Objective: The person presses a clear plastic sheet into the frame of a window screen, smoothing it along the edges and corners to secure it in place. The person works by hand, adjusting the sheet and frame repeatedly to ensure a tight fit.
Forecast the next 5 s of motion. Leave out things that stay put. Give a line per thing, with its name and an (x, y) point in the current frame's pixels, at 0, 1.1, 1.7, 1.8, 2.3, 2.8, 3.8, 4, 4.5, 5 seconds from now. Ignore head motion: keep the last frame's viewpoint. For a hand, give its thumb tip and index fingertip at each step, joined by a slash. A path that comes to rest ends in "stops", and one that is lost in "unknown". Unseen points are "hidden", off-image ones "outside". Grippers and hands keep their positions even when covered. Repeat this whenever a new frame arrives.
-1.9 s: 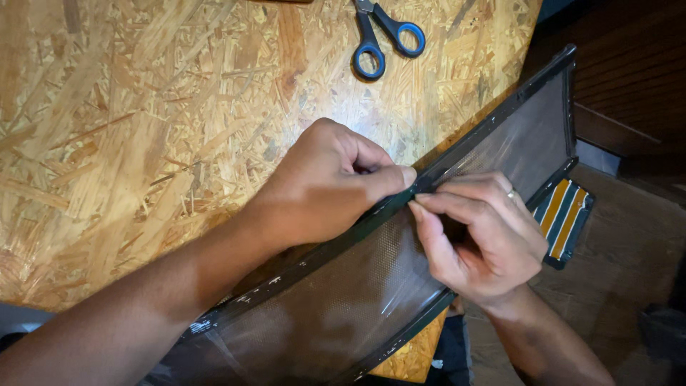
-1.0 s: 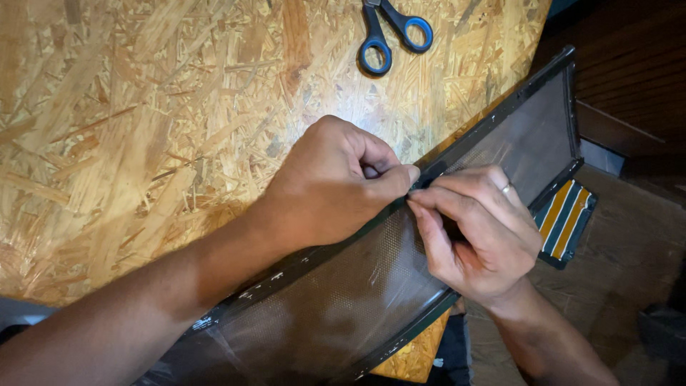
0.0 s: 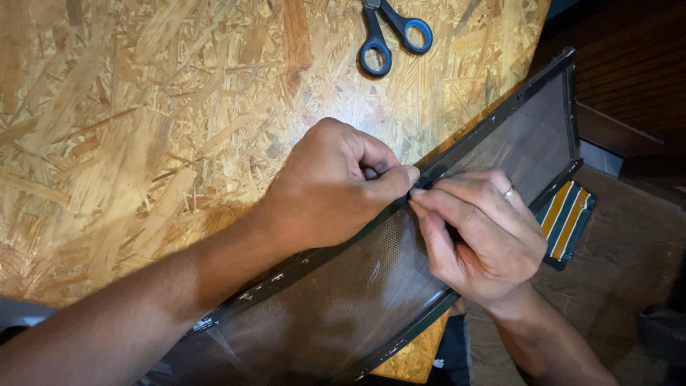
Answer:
black-framed window screen with clear plastic sheet: (324, 306) (326, 305) (325, 306) (325, 306) (327, 307) (318, 313) (293, 299) (294, 301) (290, 237) (281, 244)
left hand: (407, 174)/(401, 190) (413, 174)/(405, 192) (409, 175)/(400, 194) (407, 175)/(398, 194) (413, 176)/(406, 192) (398, 196)/(403, 190) outside outside outside/(117, 336) (251, 345)/(256, 329)
right hand: (415, 197)/(425, 190) (417, 198)/(428, 188) (414, 200)/(423, 194) (417, 201)/(427, 195) (427, 199)/(441, 187) (429, 195)/(436, 178) (473, 182)/(466, 171) (547, 190)/(526, 180) (541, 238)/(538, 248) (430, 235)/(426, 206)

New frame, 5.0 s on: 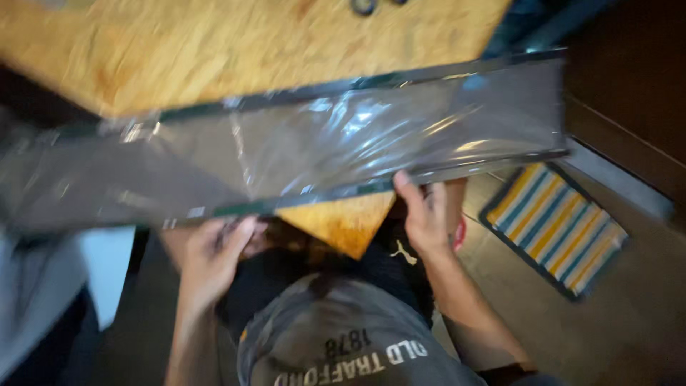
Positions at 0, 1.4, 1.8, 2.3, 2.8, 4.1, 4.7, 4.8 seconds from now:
black-framed window screen with clear plastic sheet: (284, 150) (325, 149) (319, 152) (316, 168) (319, 156) (322, 154) stops
left hand: (247, 222)/(254, 218) (387, 77)/(393, 70) (387, 89)/(390, 77) (390, 89)/(390, 85) (392, 74)/(398, 73) (399, 77)/(398, 65) stops
right hand: (401, 170)/(406, 151) (420, 87)/(426, 77) (414, 93)/(421, 83) (415, 92)/(424, 87) (423, 83)/(429, 77) (419, 85)/(433, 78) (415, 77)/(426, 71) (415, 78)/(424, 71)

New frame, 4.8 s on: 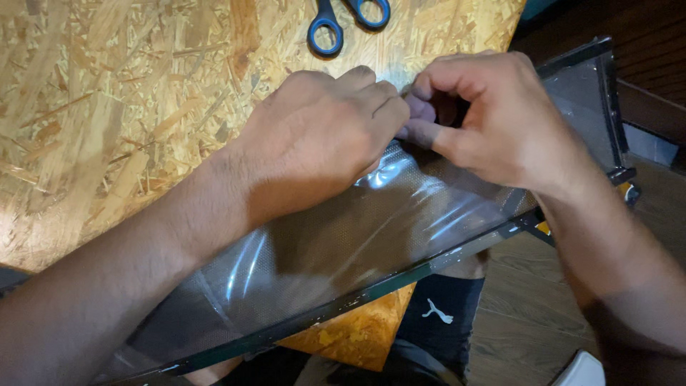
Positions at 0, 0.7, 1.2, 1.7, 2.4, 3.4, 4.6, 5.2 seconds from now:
left hand: (381, 140)/(385, 122) (378, 144)/(364, 127) (379, 138)/(368, 132) (381, 141)/(376, 135) (376, 135)/(367, 144) (377, 134)/(367, 143) (374, 137)/(372, 129) (374, 123)/(367, 126)
right hand: (407, 125)/(419, 113) (395, 130)/(415, 125) (405, 128)/(411, 120) (401, 129)/(406, 124) (413, 130)/(408, 124) (407, 127)/(408, 124) (408, 125)/(401, 116) (406, 129)/(416, 117)

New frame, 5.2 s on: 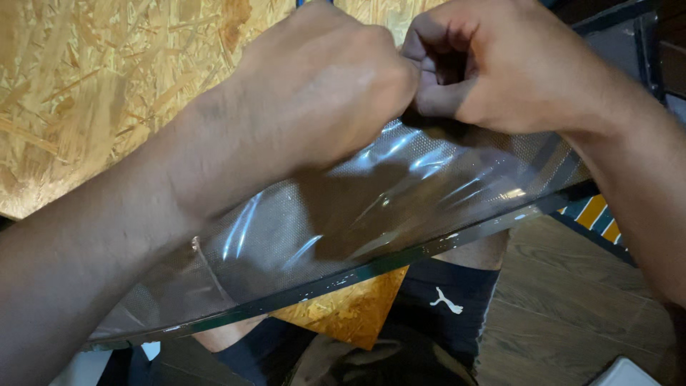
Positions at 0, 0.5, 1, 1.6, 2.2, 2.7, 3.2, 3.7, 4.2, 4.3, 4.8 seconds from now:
left hand: (372, 93)/(366, 96) (380, 94)/(380, 82) (376, 121)/(370, 100) (364, 123)/(376, 96) (354, 141)/(365, 111) (354, 144)/(368, 111) (352, 146)/(372, 111) (353, 146)/(369, 116) (357, 138)/(372, 111) stops
right hand: (410, 99)/(420, 86) (405, 98)/(417, 90) (408, 99)/(409, 89) (426, 94)/(416, 73) (415, 100)/(413, 79) (409, 93)/(411, 82) (397, 97)/(410, 103) (396, 100)/(418, 109) (395, 99)/(413, 105) (398, 96)/(410, 101) (393, 99)/(418, 107)

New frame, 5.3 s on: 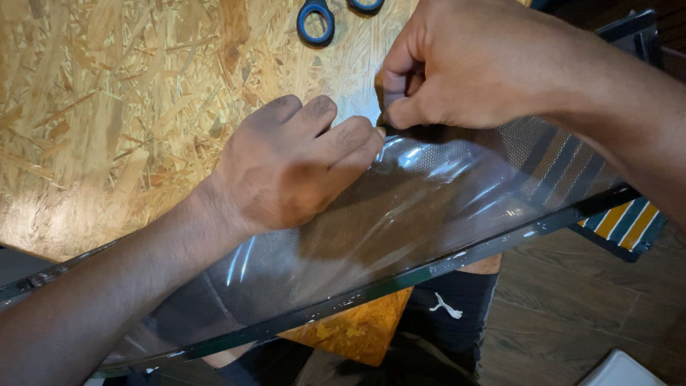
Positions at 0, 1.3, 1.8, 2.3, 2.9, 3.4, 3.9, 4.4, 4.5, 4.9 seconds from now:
left hand: (353, 162)/(369, 133) (379, 131)/(367, 132) (382, 135)/(375, 124) (385, 124)/(378, 120) (369, 125)/(354, 132) (370, 139)/(355, 148) (375, 127)/(361, 136) (379, 118)/(362, 136) (373, 123)/(359, 142) (372, 128)/(362, 140)
right hand: (391, 120)/(419, 126) (400, 118)/(418, 122) (398, 124)/(413, 122) (405, 119)/(417, 120) (394, 121)/(406, 126) (410, 111)/(411, 114) (398, 103)/(398, 95) (398, 100)/(400, 93) (395, 103)/(400, 96) (394, 105)/(398, 98)

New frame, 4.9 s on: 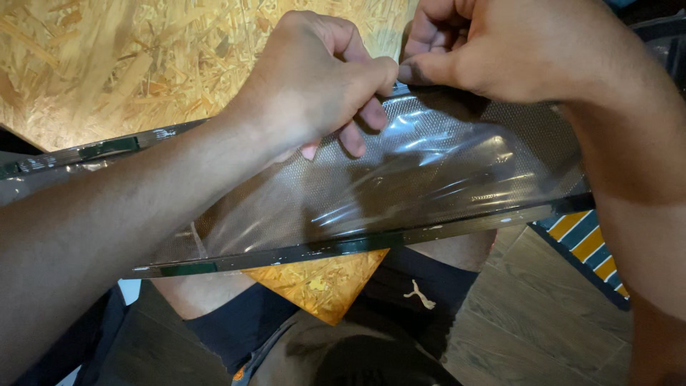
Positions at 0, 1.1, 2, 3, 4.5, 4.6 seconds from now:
black-framed window screen with clear plastic sheet: (279, 198) (281, 192) (277, 198) (275, 192) (255, 185) (255, 185)
left hand: (385, 77)/(373, 90) (366, 72)/(364, 62) (386, 99)/(366, 94) (356, 100)/(344, 91) (414, 357)/(434, 330) (384, 352)/(408, 324)
right hand: (414, 65)/(420, 59) (408, 74)/(421, 70) (417, 63)/(422, 63) (409, 64)/(416, 62) (489, 210)/(489, 225) (477, 209)/(479, 218)

